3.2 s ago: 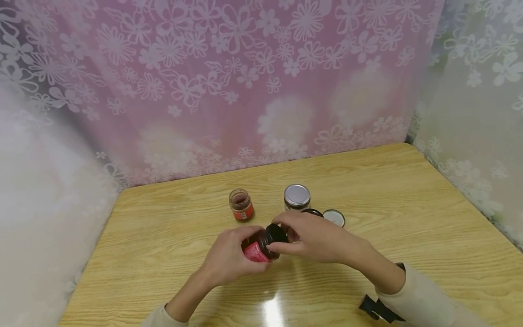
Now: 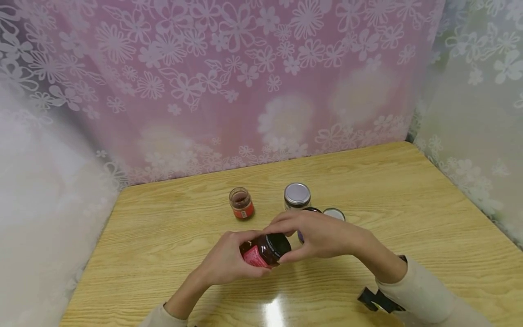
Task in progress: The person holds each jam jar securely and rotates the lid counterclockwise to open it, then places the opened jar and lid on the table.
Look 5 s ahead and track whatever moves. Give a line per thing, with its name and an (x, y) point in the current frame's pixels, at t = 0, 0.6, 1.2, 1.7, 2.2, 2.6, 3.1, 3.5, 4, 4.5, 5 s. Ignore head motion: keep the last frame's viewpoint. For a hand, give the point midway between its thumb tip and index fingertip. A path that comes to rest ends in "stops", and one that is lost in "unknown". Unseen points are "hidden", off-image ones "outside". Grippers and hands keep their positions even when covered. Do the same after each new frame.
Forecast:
pink-labelled jam jar: (261, 252) (260, 255) (260, 251) (258, 248) (255, 244) (252, 238) stops
black lid of the pink-labelled jar: (279, 245) (279, 249) (282, 238) (292, 223) (296, 219) stops
left hand: (278, 254) (277, 259) (273, 255) (271, 250) (268, 245) (263, 240) (263, 238) (262, 238) (260, 238) (256, 231) (261, 228)
right hand: (276, 249) (278, 254) (282, 242) (294, 224) (299, 219) (298, 220) (297, 221) (297, 223) (297, 224) (297, 222) (299, 219)

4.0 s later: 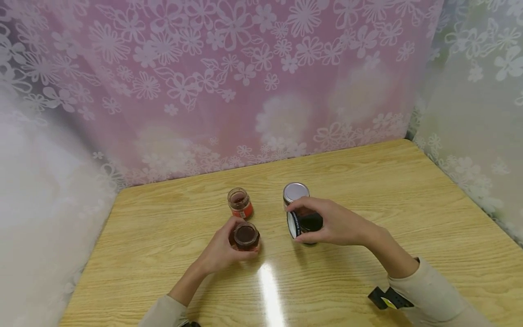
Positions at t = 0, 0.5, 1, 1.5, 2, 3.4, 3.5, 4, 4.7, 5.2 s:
black lid of the pink-labelled jar: (293, 224) (294, 224) (296, 222) (308, 217) (327, 210) (357, 213) (357, 214) (355, 216) stops
left hand: (259, 239) (255, 232) (259, 229) (286, 222) (301, 223) (331, 228) (332, 228) (340, 229) unknown
right hand: (296, 225) (296, 223) (298, 220) (311, 215) (330, 209) (361, 213) (360, 214) (360, 216) (360, 221) (358, 209)

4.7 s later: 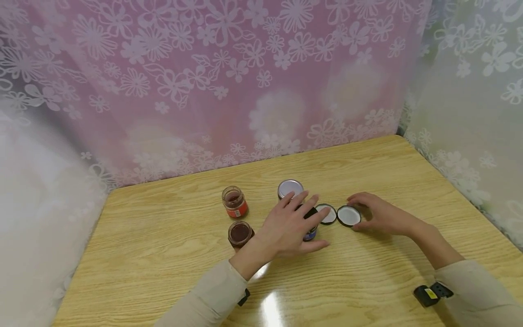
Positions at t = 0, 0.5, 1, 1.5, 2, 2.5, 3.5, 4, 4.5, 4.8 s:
right hand: (353, 216) (351, 205) (345, 203) (335, 211) (332, 214) (332, 220) unknown

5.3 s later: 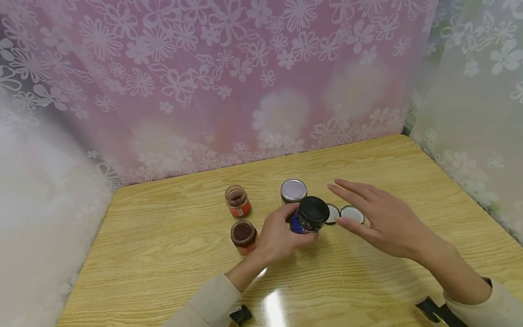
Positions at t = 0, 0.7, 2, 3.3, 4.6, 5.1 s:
black lid of the blue-labelled jar: (314, 209) (325, 214) (324, 216) (356, 195) (353, 189) (350, 191)
left hand: (320, 219) (321, 223) (322, 232) (316, 231) stops
right hand: (340, 203) (325, 209) (317, 213) (356, 197) (354, 190) (352, 191)

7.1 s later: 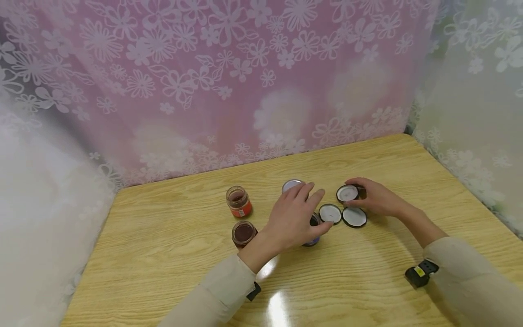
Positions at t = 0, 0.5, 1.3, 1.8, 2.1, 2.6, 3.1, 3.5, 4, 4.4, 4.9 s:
left hand: (332, 207) (331, 208) (320, 197) (298, 190) (295, 191) (289, 193) (289, 191) (290, 187) (291, 192) (292, 197) (292, 199)
right hand: (349, 193) (348, 194) (349, 186) (342, 182) (334, 183) (326, 187) unknown

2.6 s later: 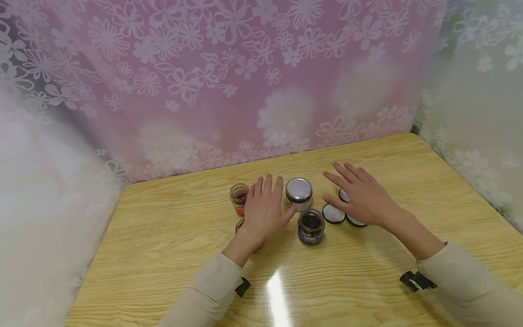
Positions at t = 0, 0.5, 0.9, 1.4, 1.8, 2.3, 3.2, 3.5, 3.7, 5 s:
left hand: (293, 191) (293, 190) (294, 185) (295, 191) (296, 195) (295, 197) (297, 197) (302, 192) (304, 191) (304, 188)

